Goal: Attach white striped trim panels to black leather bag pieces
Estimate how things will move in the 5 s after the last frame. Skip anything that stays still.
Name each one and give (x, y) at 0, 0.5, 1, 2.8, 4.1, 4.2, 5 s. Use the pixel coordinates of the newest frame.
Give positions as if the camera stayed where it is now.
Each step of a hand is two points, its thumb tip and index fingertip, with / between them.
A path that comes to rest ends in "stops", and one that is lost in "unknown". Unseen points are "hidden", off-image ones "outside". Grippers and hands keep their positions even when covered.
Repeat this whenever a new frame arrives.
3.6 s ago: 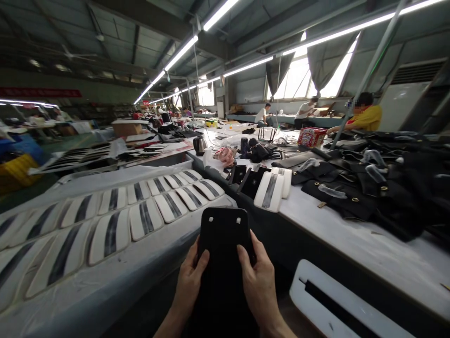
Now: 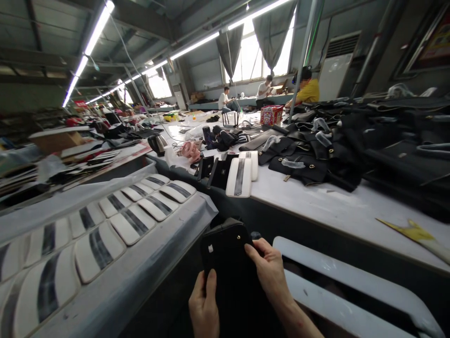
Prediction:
black leather bag with studded base: (231, 277) (229, 283) (225, 257) (238, 299) (233, 284) (233, 282) (230, 279)
left hand: (215, 271)/(217, 270) (209, 243)/(225, 233) (225, 237)/(231, 236) (233, 253)/(240, 230) (227, 256)/(232, 235) (227, 255)/(232, 235) (225, 249)/(230, 234)
right hand: (246, 242)/(244, 250) (249, 255)/(246, 263) (235, 250)/(233, 259) outside (251, 257)/(254, 256) (253, 250)/(254, 256) (247, 244)/(248, 252)

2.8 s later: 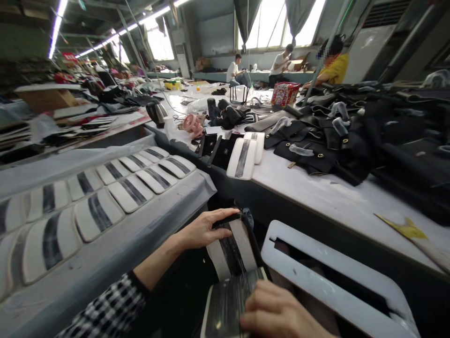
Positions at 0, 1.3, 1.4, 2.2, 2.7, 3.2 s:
black leather bag with studded base: (233, 277) (229, 261) (229, 260) (226, 257) stops
left hand: (231, 233)/(240, 212) (225, 235)/(231, 216) (225, 235)/(231, 216) (223, 229)/(229, 215) (202, 236)/(196, 219) (204, 246)/(201, 231)
right hand: (246, 329)/(236, 334) (249, 239)/(251, 238) (251, 233)/(251, 238) (246, 227)/(246, 233) (238, 227)/(241, 225) (234, 227)/(239, 220)

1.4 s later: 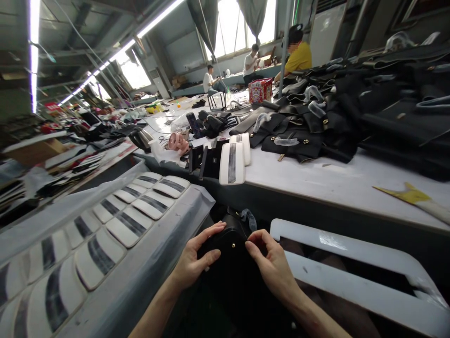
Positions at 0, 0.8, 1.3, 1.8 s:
left hand: (220, 250)/(224, 228) (218, 244)/(222, 227) (199, 257)/(190, 239) (204, 266)/(200, 250)
right hand: (247, 241)/(249, 246) (241, 235)/(243, 242) (235, 237)/(238, 233) (231, 237)/(237, 228)

